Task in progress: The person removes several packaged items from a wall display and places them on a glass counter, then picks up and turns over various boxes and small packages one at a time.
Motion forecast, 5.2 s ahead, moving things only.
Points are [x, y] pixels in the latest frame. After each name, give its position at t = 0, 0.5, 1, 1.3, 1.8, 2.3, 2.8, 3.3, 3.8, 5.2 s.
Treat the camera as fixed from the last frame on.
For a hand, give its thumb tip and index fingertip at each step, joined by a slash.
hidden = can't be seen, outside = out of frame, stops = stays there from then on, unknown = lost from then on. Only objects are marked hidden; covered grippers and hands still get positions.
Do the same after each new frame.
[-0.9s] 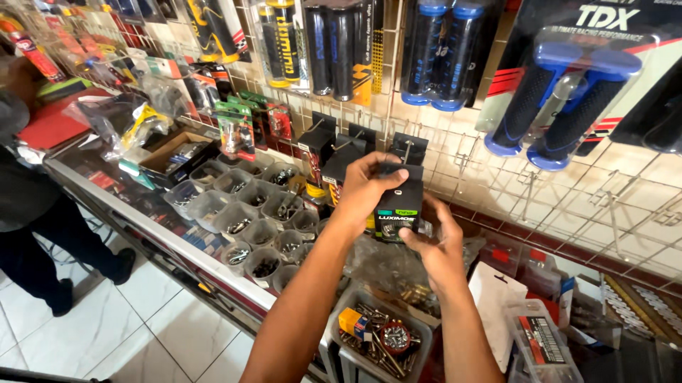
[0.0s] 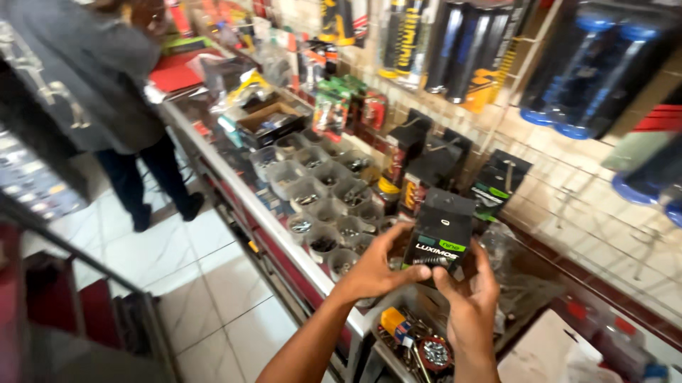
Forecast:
black Luximos bulb box: [440, 236] [376, 280] [295, 319] outside outside outside outside outside outside outside
left hand: [428, 275]/[427, 231] [375, 316]/[366, 276] [303, 358]/[288, 316] outside/[210, 379] outside outside outside outside outside unknown
right hand: [437, 271]/[460, 237] [385, 313]/[397, 272] [310, 350]/[317, 301] outside/[245, 355] outside outside outside outside outside outside

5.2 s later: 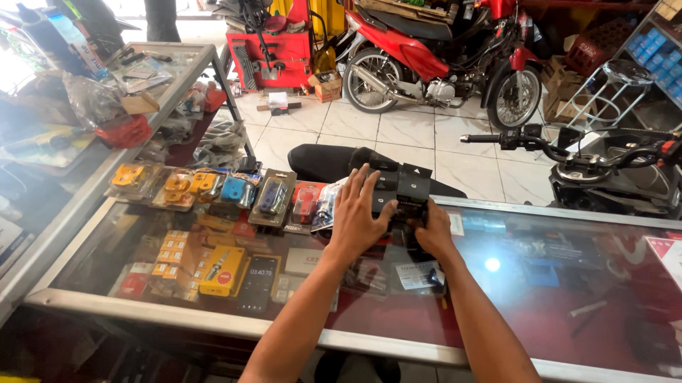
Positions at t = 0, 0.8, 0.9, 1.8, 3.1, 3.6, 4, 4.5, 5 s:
black Luximos bulb box: [412, 194] [412, 192] [412, 191] [409, 192] [412, 190] [410, 190] [411, 173] stops
left hand: [393, 203]/[374, 171] [388, 207]/[378, 177] [388, 208]/[378, 178] [393, 217]/[375, 176] [374, 225]/[371, 171] [378, 222]/[370, 169] [410, 230]/[409, 192] [467, 304]/[489, 270] outside
right hand: [411, 220]/[422, 195] [413, 220]/[420, 195] [414, 219]/[420, 195] [410, 221]/[422, 194] [413, 219]/[421, 194] [414, 222]/[423, 191] [429, 236]/[433, 209] [480, 305]/[488, 276] outside

